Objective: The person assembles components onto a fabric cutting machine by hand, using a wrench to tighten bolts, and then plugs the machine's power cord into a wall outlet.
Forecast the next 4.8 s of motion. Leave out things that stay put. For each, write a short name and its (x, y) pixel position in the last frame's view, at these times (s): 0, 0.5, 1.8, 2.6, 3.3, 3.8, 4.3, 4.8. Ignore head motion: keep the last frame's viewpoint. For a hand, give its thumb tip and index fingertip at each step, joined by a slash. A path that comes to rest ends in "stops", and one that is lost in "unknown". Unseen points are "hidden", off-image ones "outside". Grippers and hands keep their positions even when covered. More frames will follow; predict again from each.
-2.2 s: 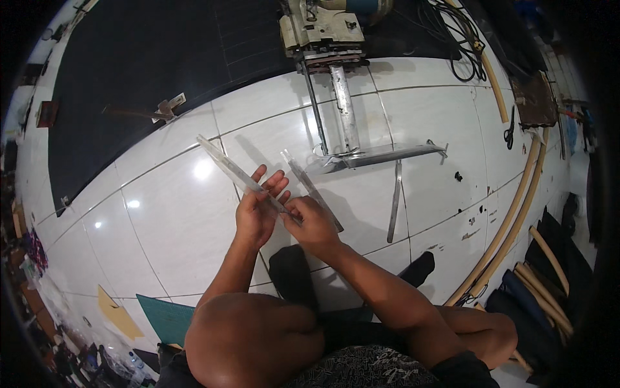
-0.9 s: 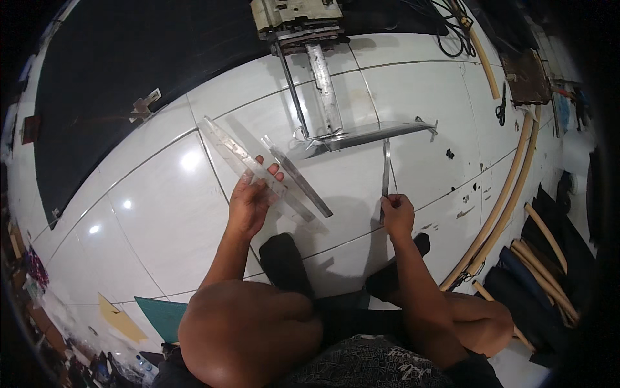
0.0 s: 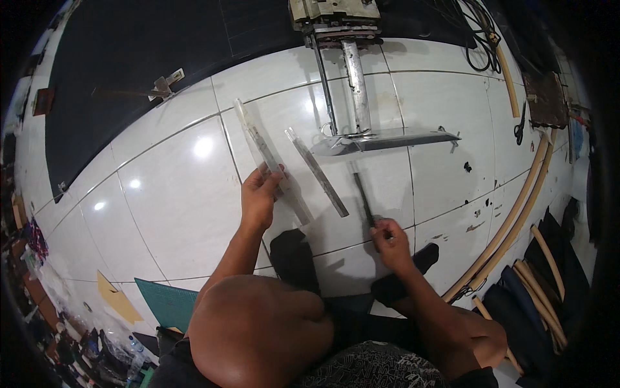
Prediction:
long clear plastic blade sleeve: (265, 155) (274, 158) (268, 153) (262, 153) (262, 151) (256, 156) (262, 157) (256, 168)
narrow steel cutting blade: (364, 201) (301, 176) (279, 165) (269, 163) (267, 160) (263, 162) (268, 164) (271, 173)
left hand: (280, 174)/(280, 164) (276, 176)/(273, 166) (273, 175)/(275, 169) (273, 174)/(273, 169) (273, 176)/(274, 172) (274, 171)/(280, 171) (271, 170)/(278, 167) (252, 161)/(257, 154)
right hand: (375, 230)/(377, 225) (324, 212)/(326, 206) (297, 196)/(301, 190) (288, 197)/(292, 187) (288, 198)/(288, 187) (295, 195)/(294, 187) (298, 203)/(302, 191) (302, 207)/(302, 206)

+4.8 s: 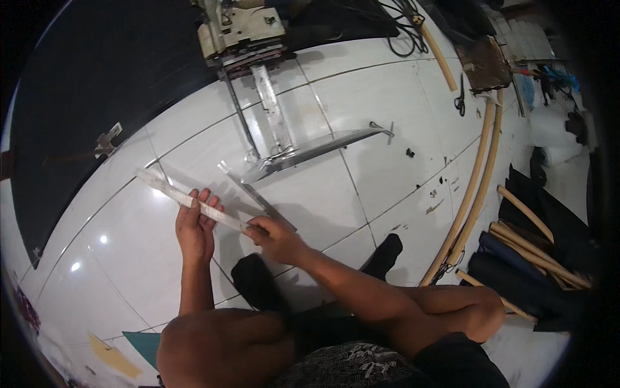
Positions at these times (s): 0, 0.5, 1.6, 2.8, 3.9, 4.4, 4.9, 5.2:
long clear plastic blade sleeve: (199, 206) (195, 200) (199, 195) (136, 95) (144, 119) stops
left hand: (192, 201)/(196, 192) (182, 194)/(187, 184) (206, 199)/(207, 198) (167, 93)/(148, 94) (267, 94)/(242, 90) (261, 87)/(241, 86) (255, 81)/(235, 84) (233, 92)/(210, 96)
right hand: (247, 233)/(249, 232) (268, 223)/(261, 222) (239, 241)/(245, 238) (289, 223)/(295, 219) (301, 227)/(305, 224) stops

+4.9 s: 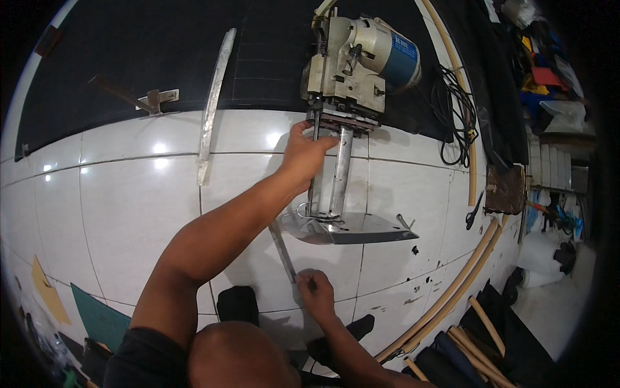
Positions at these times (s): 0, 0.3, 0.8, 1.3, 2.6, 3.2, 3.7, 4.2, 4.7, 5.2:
steel cutting blade with forked end: (280, 244) (281, 246) (278, 237) (276, 236) (269, 240) (320, 263) (318, 258) (311, 255) (317, 255) (312, 252)
left hand: (339, 140)/(313, 126) (315, 138)/(286, 124) (228, 172)/(214, 155) (252, 209)/(248, 202) (248, 222)/(245, 212) (303, 256)/(308, 232) (302, 249)/(317, 216) (299, 236)/(297, 227) (294, 232)/(311, 208) (297, 207)/(290, 206)
right hand: (301, 279)/(304, 276) (303, 280)/(306, 277) (294, 274)/(303, 272) (287, 270)/(295, 268) (279, 267)/(282, 264) (317, 298)/(310, 293) (315, 294)/(311, 293) (312, 293)/(309, 291) (321, 295)/(316, 289) (315, 291)/(311, 286)

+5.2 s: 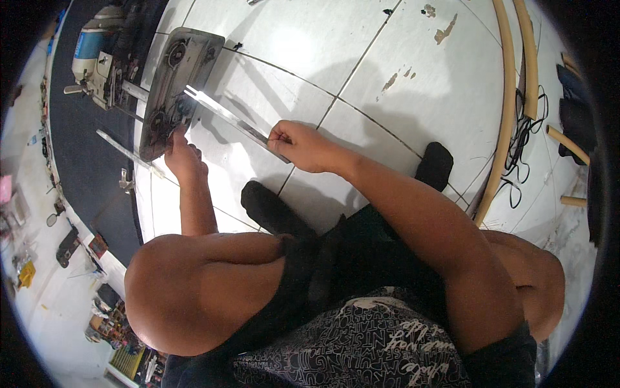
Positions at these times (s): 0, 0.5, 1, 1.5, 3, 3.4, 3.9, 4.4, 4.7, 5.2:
steel cutting blade with forked end: (237, 122) (241, 122) (242, 126) (242, 127) (228, 148) (239, 137) (252, 130) (252, 127) stops
left hand: (178, 128)/(180, 131) (172, 124)/(175, 130) (173, 125)/(171, 135) (174, 125)/(172, 132) (202, 156)/(207, 154) (216, 154)/(221, 151) (221, 149)/(225, 148) stops
right hand: (269, 146)/(273, 143) (274, 146)/(278, 144) (275, 148)/(280, 146) (275, 149)/(280, 148) (255, 165)/(260, 166) (266, 161)/(271, 162) (274, 159)/(281, 156) (271, 144)/(278, 144) stops

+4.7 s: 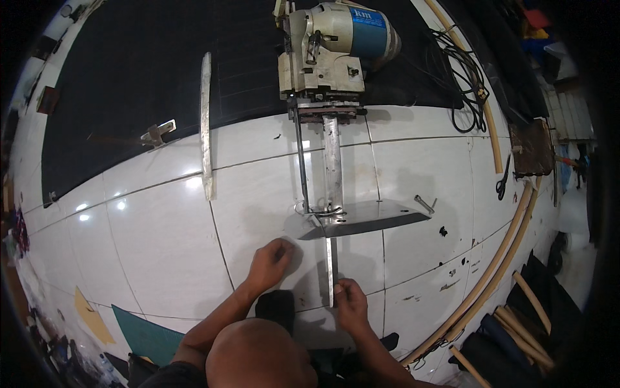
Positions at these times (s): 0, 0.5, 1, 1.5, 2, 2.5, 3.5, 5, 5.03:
steel cutting blade with forked end: (329, 259) (338, 264) (334, 264) (335, 264) (330, 202) (328, 194) (323, 184) (324, 173) (323, 173)
left hand: (291, 250)/(289, 248) (292, 249)/(290, 248) (298, 254)/(295, 251) (318, 268)/(316, 259) (310, 262)/(311, 257) (291, 252)/(295, 252) (312, 147)/(309, 123) (308, 143)/(307, 124) (308, 143)/(307, 124)
right hand: (336, 287)/(335, 285) (341, 291)/(337, 289) (336, 291)/(337, 290) (337, 284)/(337, 284) (337, 244)/(336, 245) (335, 261)/(334, 261) (332, 249)/(329, 252) (328, 233)/(327, 234) (328, 232)/(327, 234)

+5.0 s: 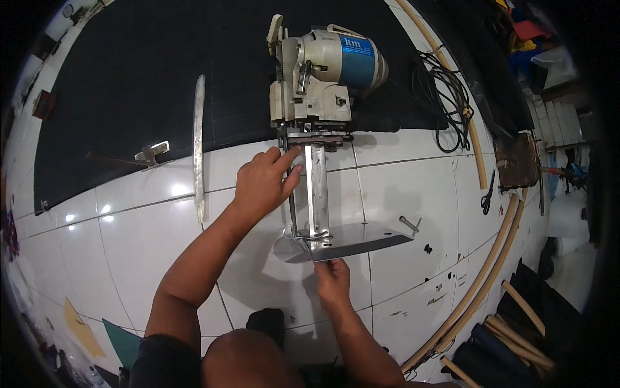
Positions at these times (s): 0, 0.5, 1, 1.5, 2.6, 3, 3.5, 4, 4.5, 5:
small metal T-handle wrench: (411, 225) (411, 225) (411, 225) (411, 225) (411, 225) (414, 226) (399, 225) (419, 201) (324, 107) (311, 119)
left hand: (297, 171)/(296, 152) (308, 192)/(296, 190) (314, 205)/(301, 209) (314, 199)/(302, 204) (317, 191)/(307, 194) (318, 194)/(307, 198) (319, 197)/(308, 200) (316, 199)/(307, 203) (320, 196)/(313, 200) (321, 194)/(316, 198)
right hand: (315, 255)/(315, 256) (338, 279)/(337, 279) (331, 283)/(336, 284) (330, 284)/(335, 285) (423, 234)/(433, 230) (415, 236)/(421, 231) (405, 233)/(413, 227) (421, 213)/(422, 213) (347, 123)/(344, 114) (337, 126)/(326, 122)

